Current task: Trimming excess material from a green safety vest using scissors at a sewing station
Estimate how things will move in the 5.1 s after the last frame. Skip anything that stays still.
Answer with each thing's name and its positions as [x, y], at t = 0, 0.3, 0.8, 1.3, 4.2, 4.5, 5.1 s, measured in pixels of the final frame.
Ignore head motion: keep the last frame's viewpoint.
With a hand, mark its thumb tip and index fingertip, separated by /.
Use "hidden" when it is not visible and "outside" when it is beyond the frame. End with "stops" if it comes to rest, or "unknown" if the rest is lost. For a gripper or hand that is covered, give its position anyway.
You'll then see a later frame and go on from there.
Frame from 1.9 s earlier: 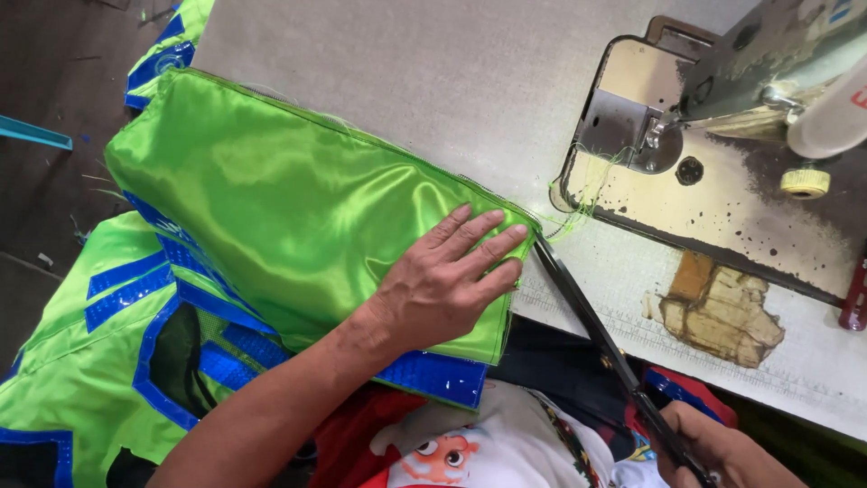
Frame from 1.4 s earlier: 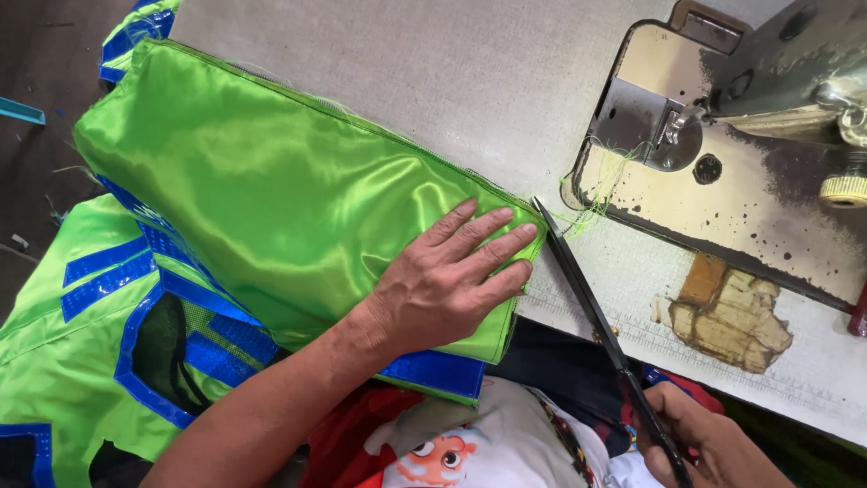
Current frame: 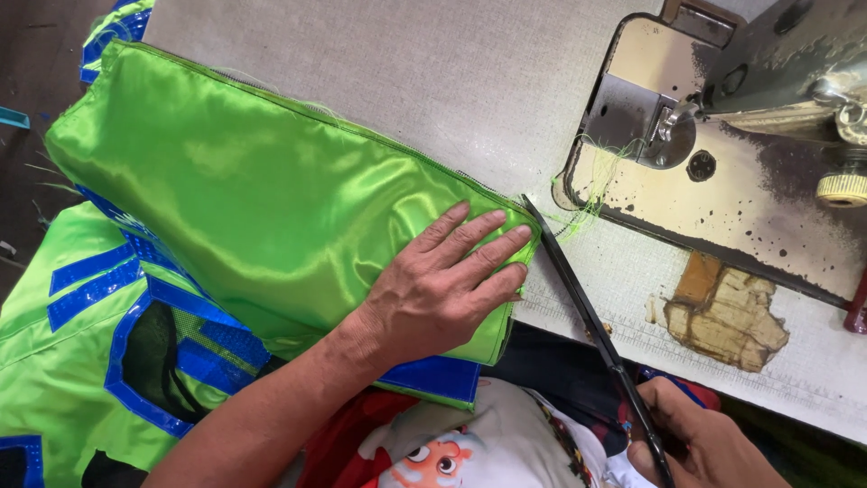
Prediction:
large black tailor's scissors: [601, 342] [606, 335] [627, 339] [630, 337] [665, 379] [625, 355] [617, 365]
green safety vest with blue stripes: [284, 210] [283, 210] [287, 214] [290, 211] [391, 242] [381, 249] [375, 272]
left hand: [520, 282]/[516, 274] [517, 283]/[514, 276] [511, 285]/[511, 286] [521, 308]/[513, 294] [485, 177]/[463, 76] [504, 304]/[488, 186] [503, 375]/[509, 364]
right hand: [625, 440]/[637, 434] [642, 440]/[643, 430] [670, 434]/[670, 433] [675, 430]/[680, 428] [792, 454]/[773, 447] [677, 431]/[648, 406] [669, 461]/[637, 422]

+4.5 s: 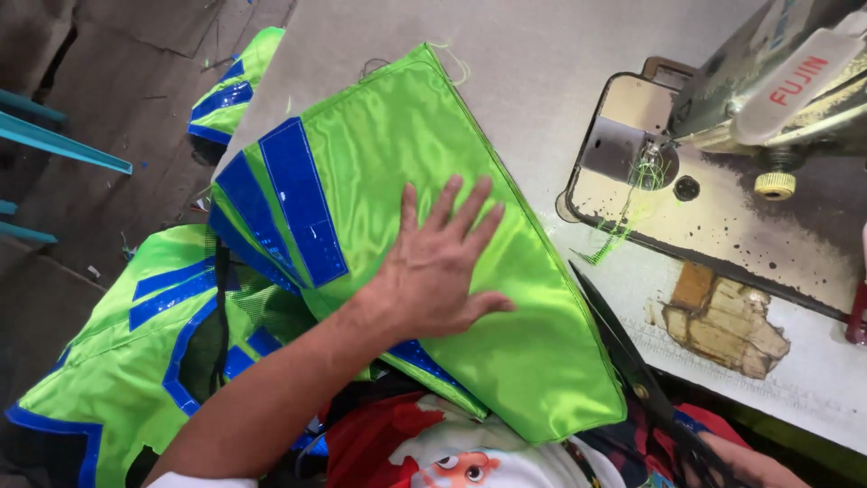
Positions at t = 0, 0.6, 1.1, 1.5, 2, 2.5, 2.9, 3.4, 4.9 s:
large black tailor's scissors: [646, 386] [636, 392] [630, 407] [600, 391] [580, 386] [582, 385] [598, 387] [619, 374] [645, 349]
green safety vest with blue stripes: [413, 251] [407, 265] [409, 267] [406, 292] [411, 290] [413, 281] [405, 281] [402, 291] [402, 299]
left hand: [516, 302]/[503, 202] [512, 355]/[519, 351] [502, 229]/[505, 174] [506, 296]/[511, 227] [511, 307]/[514, 244] [513, 298]/[513, 242] [512, 300]/[512, 244] [505, 306]/[513, 249] [497, 325]/[519, 277]
right hand: [703, 466]/[673, 441] outside/[660, 455] [669, 486]/outside [639, 464]/[602, 458] [583, 482]/[581, 479] outside [614, 487]/outside [641, 480]/[660, 482] [698, 432]/[693, 442]

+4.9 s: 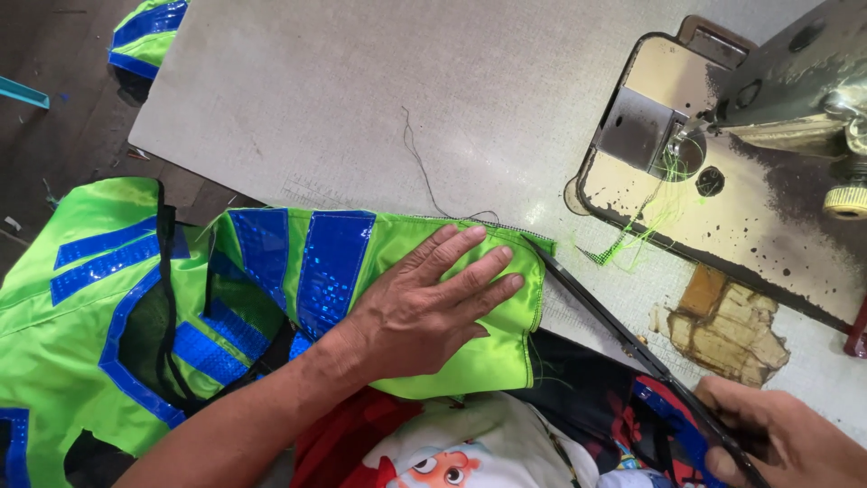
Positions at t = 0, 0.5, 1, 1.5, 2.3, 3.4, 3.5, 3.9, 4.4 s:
large black tailor's scissors: [637, 350] [640, 338] [641, 321] [643, 319] [629, 302] [604, 285] [605, 284] [592, 280] [580, 275]
left hand: [487, 328]/[518, 280] [480, 320]/[514, 286] [462, 286]/[510, 288] [458, 286]/[507, 289] [454, 282]/[503, 290] [457, 283]/[501, 290] [455, 281]/[500, 290] [457, 286]/[501, 290] [461, 288]/[498, 291]
right hand: [687, 443]/[676, 447] [699, 432]/[727, 438] [704, 409]/[738, 410] [701, 407]/[716, 391] [694, 386]/[724, 371] [666, 366]/[721, 354] [672, 362]/[726, 348] [650, 356]/[698, 334] [642, 350]/[694, 324]

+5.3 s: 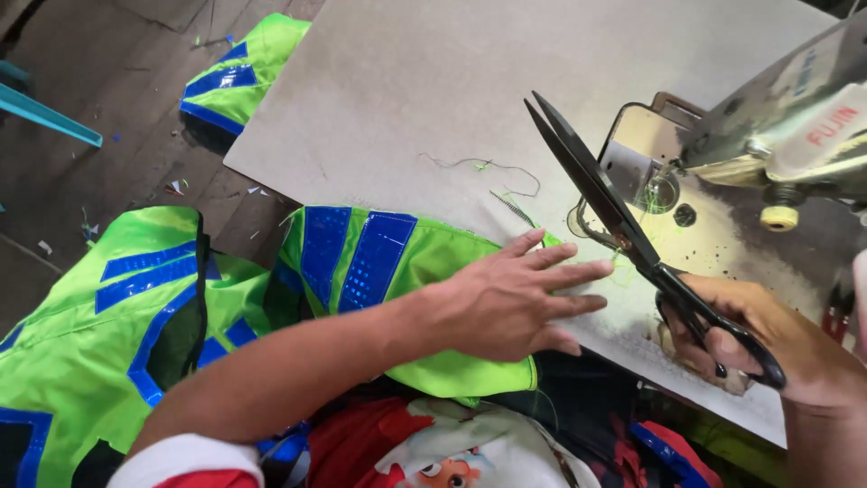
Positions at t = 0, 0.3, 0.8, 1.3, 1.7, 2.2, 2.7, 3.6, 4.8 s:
large black tailor's scissors: [637, 244] [677, 293] [643, 223] [634, 212] [634, 212] [634, 212] [634, 212] [634, 212] [641, 216]
green safety vest with blue stripes: [406, 291] [406, 291] [406, 291] [420, 310] [544, 332] [321, 281] [427, 242] [421, 228] [420, 205]
small green fabric scrap: [539, 233] [420, 3] hidden hidden hidden hidden hidden hidden hidden
left hand: [581, 347]/[606, 302] [317, 14]/[338, 1] [290, 265]/[288, 230] [326, 313]/[284, 275] [357, 354]/[359, 344] outside [461, 24]/[469, 4] [503, 145]/[516, 107] [477, 115]/[490, 85]
right hand: [708, 333]/[695, 352] [727, 365]/[719, 403] [649, 295]/[689, 289] [502, 279]/[504, 262] [770, 287]/[750, 268] [782, 427]/[769, 377] [544, 398]/[537, 397] [554, 404]/[542, 406] [652, 329]/[675, 291]

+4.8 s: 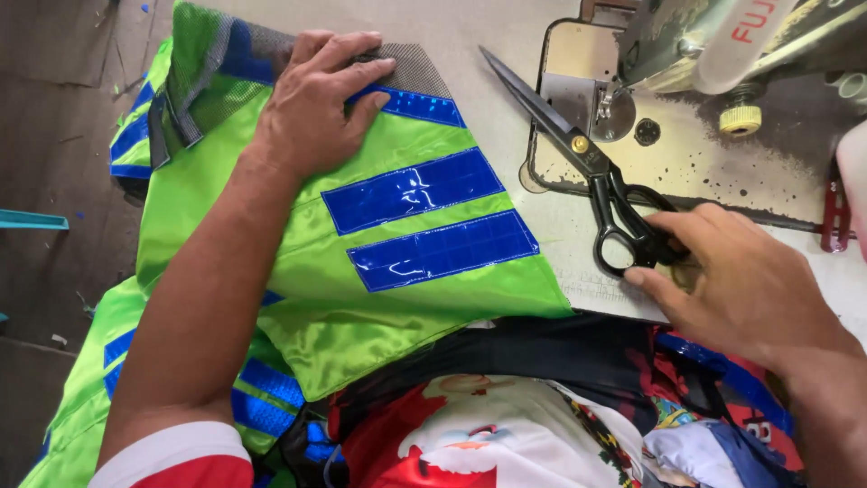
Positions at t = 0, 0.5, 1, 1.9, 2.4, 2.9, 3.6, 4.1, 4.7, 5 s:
large black tailor's scissors: [591, 160] [664, 311] [640, 345] [608, 390] [594, 353] [592, 352] [572, 312] [553, 277] [546, 269] [538, 258]
green safety vest with blue stripes: [359, 217] [354, 221] [365, 214] [360, 204] [354, 199] [351, 195] [344, 193] [336, 192] stops
right hand: [637, 273]/[654, 223] [726, 412]/[700, 407] unknown

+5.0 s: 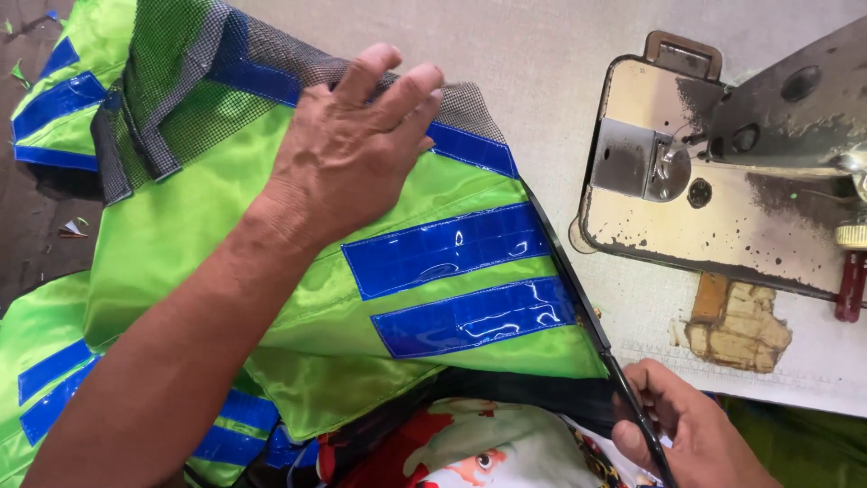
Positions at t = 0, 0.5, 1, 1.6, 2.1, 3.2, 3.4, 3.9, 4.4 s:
large black tailor's scissors: [593, 328] [594, 322] [592, 319] [584, 302] [600, 309] [581, 256] [586, 251] [577, 243] [577, 246]
left hand: [416, 135]/[438, 94] [450, 171]/[464, 113] [450, 171]/[465, 115] [447, 172]/[462, 115] [445, 174]/[459, 116] [447, 172]/[462, 115] [447, 173]/[460, 115] [162, 159]/[133, 92] outside
right hand: [612, 423]/[615, 411] [612, 419]/[616, 413] [609, 415]/[611, 408] [596, 393]/[612, 399] [618, 397]/[624, 400] [598, 338]/[631, 342] [607, 335]/[646, 337] [596, 319]/[646, 321] [595, 326]/[648, 325]

